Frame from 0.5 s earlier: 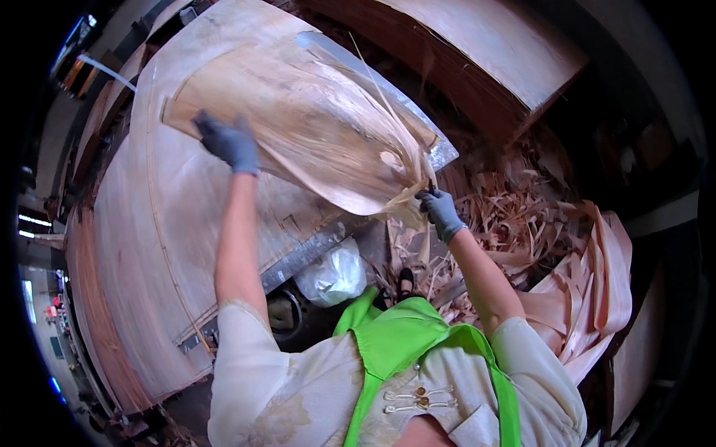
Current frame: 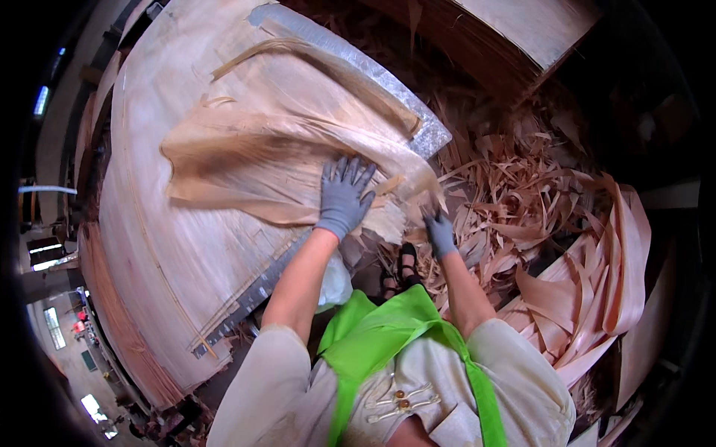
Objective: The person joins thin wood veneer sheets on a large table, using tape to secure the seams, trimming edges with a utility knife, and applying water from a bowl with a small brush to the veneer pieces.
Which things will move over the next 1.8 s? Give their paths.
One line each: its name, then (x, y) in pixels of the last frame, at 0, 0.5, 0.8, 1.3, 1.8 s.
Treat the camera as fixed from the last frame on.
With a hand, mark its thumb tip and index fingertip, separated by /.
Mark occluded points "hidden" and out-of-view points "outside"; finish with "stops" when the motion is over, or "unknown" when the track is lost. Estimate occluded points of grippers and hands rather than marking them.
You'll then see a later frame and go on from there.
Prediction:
torn tan wood veneer sheet: (293, 162) (289, 164) (287, 184) (284, 174) (264, 181)
left hand: (372, 191)/(372, 163) (361, 186)/(359, 156) (320, 145)/(309, 123) (326, 148)/(309, 126) (295, 201)/(292, 181)
right hand: (424, 217)/(422, 219) (419, 191)/(433, 173) (424, 202)/(422, 191) (515, 247)/(519, 249) (490, 249)/(493, 239)

